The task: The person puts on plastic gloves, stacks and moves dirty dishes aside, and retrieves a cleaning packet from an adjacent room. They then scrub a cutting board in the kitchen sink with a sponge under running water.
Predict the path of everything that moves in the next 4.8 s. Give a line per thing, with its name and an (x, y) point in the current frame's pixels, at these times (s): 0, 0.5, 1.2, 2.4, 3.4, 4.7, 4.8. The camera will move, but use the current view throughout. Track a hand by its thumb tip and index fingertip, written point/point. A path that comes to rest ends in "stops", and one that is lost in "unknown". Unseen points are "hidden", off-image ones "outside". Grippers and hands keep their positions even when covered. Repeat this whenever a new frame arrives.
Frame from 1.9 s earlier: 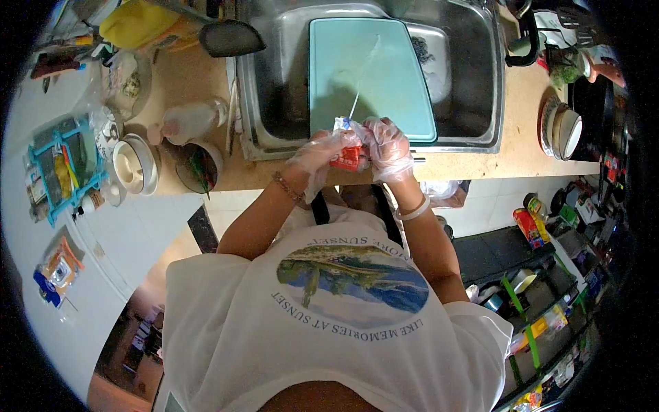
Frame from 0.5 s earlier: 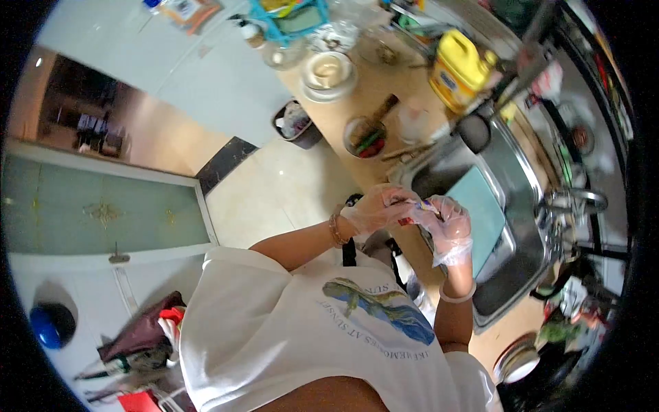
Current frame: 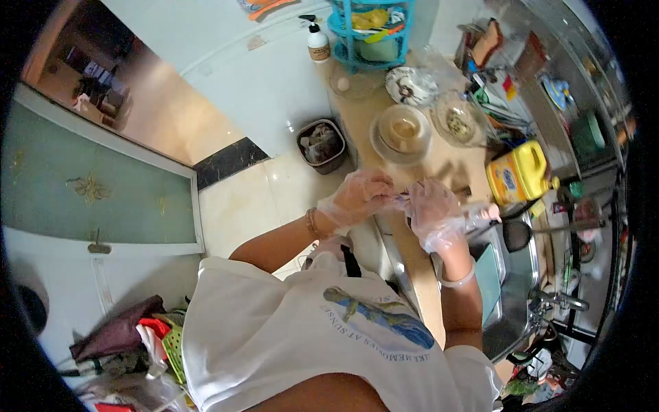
small red and white packet: (399, 201) (311, 54) (333, 12) hidden hidden hidden hidden
left hand: (391, 200)/(390, 194) (302, 60)/(304, 60) (331, 7)/(330, 12) (421, 183)/(425, 197) (458, 289)/(473, 272) (454, 284)/(468, 266) (452, 284)/(466, 265)
right hand: (404, 200)/(415, 191) (385, 106)/(391, 103) (388, 116)/(391, 118) (464, 294)/(468, 296) (478, 279)/(484, 272) (478, 304)/(486, 298) (486, 278)/(488, 277)

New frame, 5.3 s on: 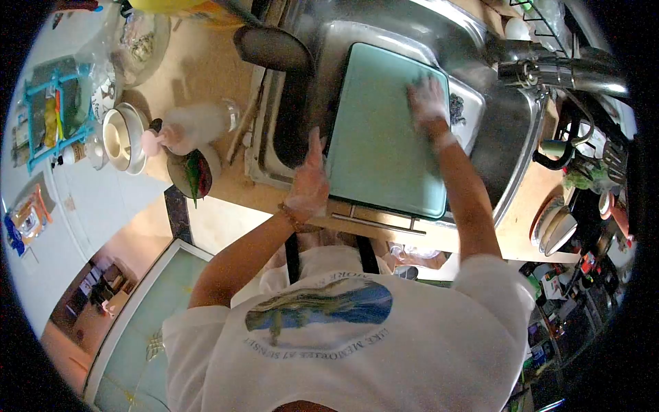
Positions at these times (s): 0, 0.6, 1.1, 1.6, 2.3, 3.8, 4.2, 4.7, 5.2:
left hand: (323, 170)/(310, 129) (325, 156)/(313, 126) (311, 144)/(308, 128) (311, 144)/(312, 129) (318, 146)/(316, 129) (313, 187)/(307, 154) (326, 182)/(323, 149) (355, 211)/(347, 175) (371, 227)/(368, 210)
right hand: (405, 99)/(415, 85) (383, 159)/(392, 136) (335, 140)/(341, 117) (353, 126)/(353, 107) (391, 145)/(406, 123) (361, 172)/(372, 153) (398, 169)/(412, 155) (387, 157)/(398, 144) (409, 172)/(411, 152)

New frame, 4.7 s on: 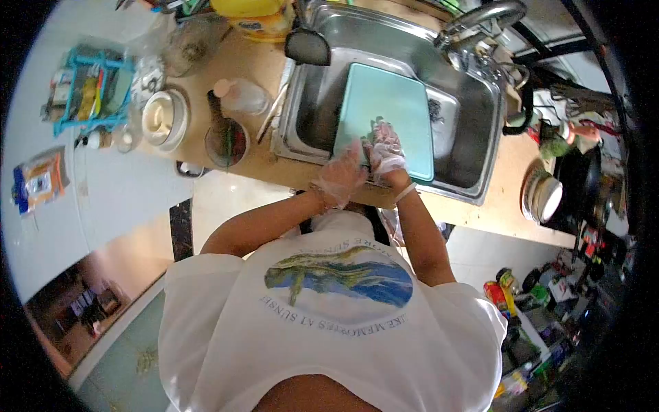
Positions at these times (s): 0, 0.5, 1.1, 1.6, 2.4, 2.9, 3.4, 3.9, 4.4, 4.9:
white sponge with dark edging: hidden hidden hidden (187, 6) (380, 88) (409, 73) (427, 63) (389, 100) (383, 103) (390, 103)
chrome faucet handle: (482, 60) (482, 60) (482, 60) (482, 60) (466, 53) (471, 45) (466, 55) stops
left hand: (360, 171)/(352, 140) (374, 175)/(370, 164) (185, 15)/(183, 5) (178, 21)/(179, 15) (346, 99)/(354, 87) (396, 75)/(387, 63) (413, 65)/(406, 57) (376, 87)/(384, 85) (378, 98)/(378, 85) (387, 102)/(382, 91)
right hand: (381, 138)/(388, 127) (399, 148)/(399, 133) (413, 154)/(416, 147) (400, 206)/(412, 199) (455, 59)/(459, 61) (463, 65)/(467, 59) (462, 80)/(463, 73) (444, 89)/(441, 81) (404, 125)/(412, 96) (386, 126)/(393, 98)

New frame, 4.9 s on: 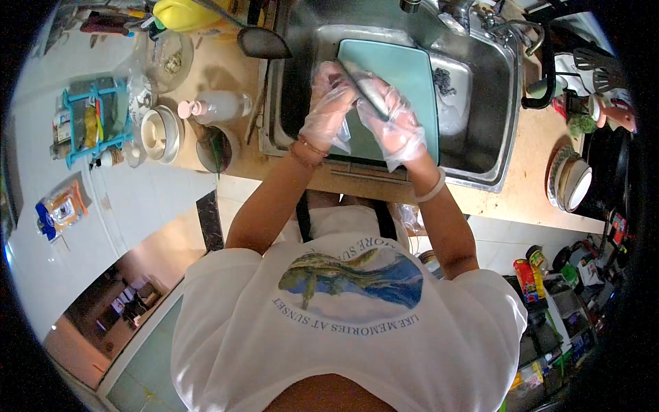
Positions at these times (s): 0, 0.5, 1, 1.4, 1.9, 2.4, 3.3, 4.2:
white sponge with dark edging: (364, 89) (403, 99) (376, 74) (382, 125) (385, 118) (413, 119) (215, 106) (206, 110)
left hand: (359, 89)/(352, 76) (342, 123)/(343, 107) (337, 135)/(317, 115) (329, 135)/(313, 113) (327, 136)/(314, 115) (324, 139)/(310, 118) (195, 92)/(196, 86) (200, 89)/(196, 85)
right hand: (365, 116)/(368, 82) (391, 124)/(408, 81) (373, 87)/(378, 66) (382, 123)/(377, 98) (383, 127)/(381, 102) (410, 130)/(415, 108) (217, 82)/(196, 103) (208, 84)/(192, 99)

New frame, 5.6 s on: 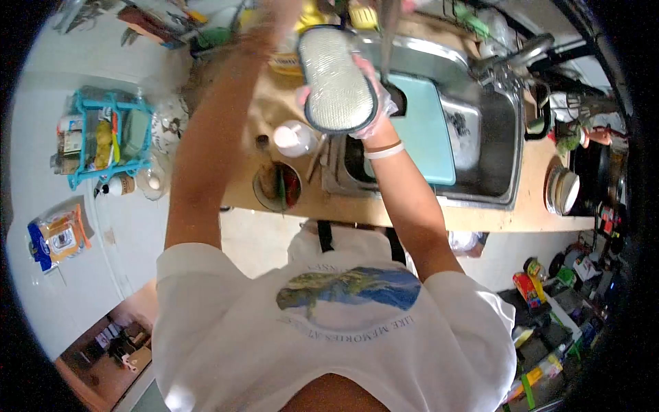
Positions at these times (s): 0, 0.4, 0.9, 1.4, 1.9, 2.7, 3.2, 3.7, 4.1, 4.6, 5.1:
white sponge with dark edging: (337, 79) (425, 133) (399, 152) (419, 142) (431, 103) (427, 107) (437, 97) (426, 115) (437, 130) (376, 126) (374, 146)
left hand: (285, 1)/outside (343, 192)/(343, 175) (402, 174)/(370, 151) (404, 176)/(370, 149) (404, 176)/(374, 148) (404, 175)/(372, 149) (411, 180)/(375, 148) (412, 181)/(376, 148) (401, 183)/(363, 151) (395, 182)/(352, 159) (395, 181)/(353, 159)
right hand: (365, 56)/(322, 52) (435, 148)/(424, 135) (404, 148)/(395, 130) (414, 144)/(407, 128) (418, 114)/(422, 99) (416, 110)/(420, 101) (419, 95)/(424, 95) (415, 124)/(423, 113) (426, 142)/(426, 135) (377, 142)/(370, 133) (387, 153)/(376, 140)

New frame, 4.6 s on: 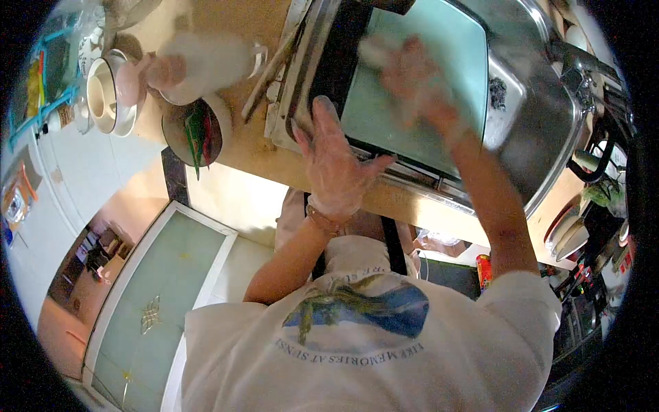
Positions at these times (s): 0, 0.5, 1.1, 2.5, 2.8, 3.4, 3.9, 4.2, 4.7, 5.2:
white sponge with dark edging: (383, 55) (370, 86) (466, 72) (446, 8) (462, 38) (552, 105) (562, 87) (500, 106) (431, 86) (442, 86)
left hand: (386, 159)/(321, 105) (387, 156)/(322, 104) (387, 157)/(329, 101) (379, 159)/(342, 93) (382, 160)/(345, 94) (379, 165)/(343, 97) (379, 168)/(344, 100) (392, 164)/(353, 100) (395, 138)/(364, 100) (392, 139)/(372, 96)
right hand: (376, 82)/(368, 62) (388, 103)/(375, 77) (436, 95)/(439, 67) (437, 17)/(442, 7) (447, 47)/(454, 40) (552, 87)/(570, 64) (560, 99)/(579, 83) (486, 129)/(507, 97) (440, 88)/(439, 61) (436, 95)/(439, 64)

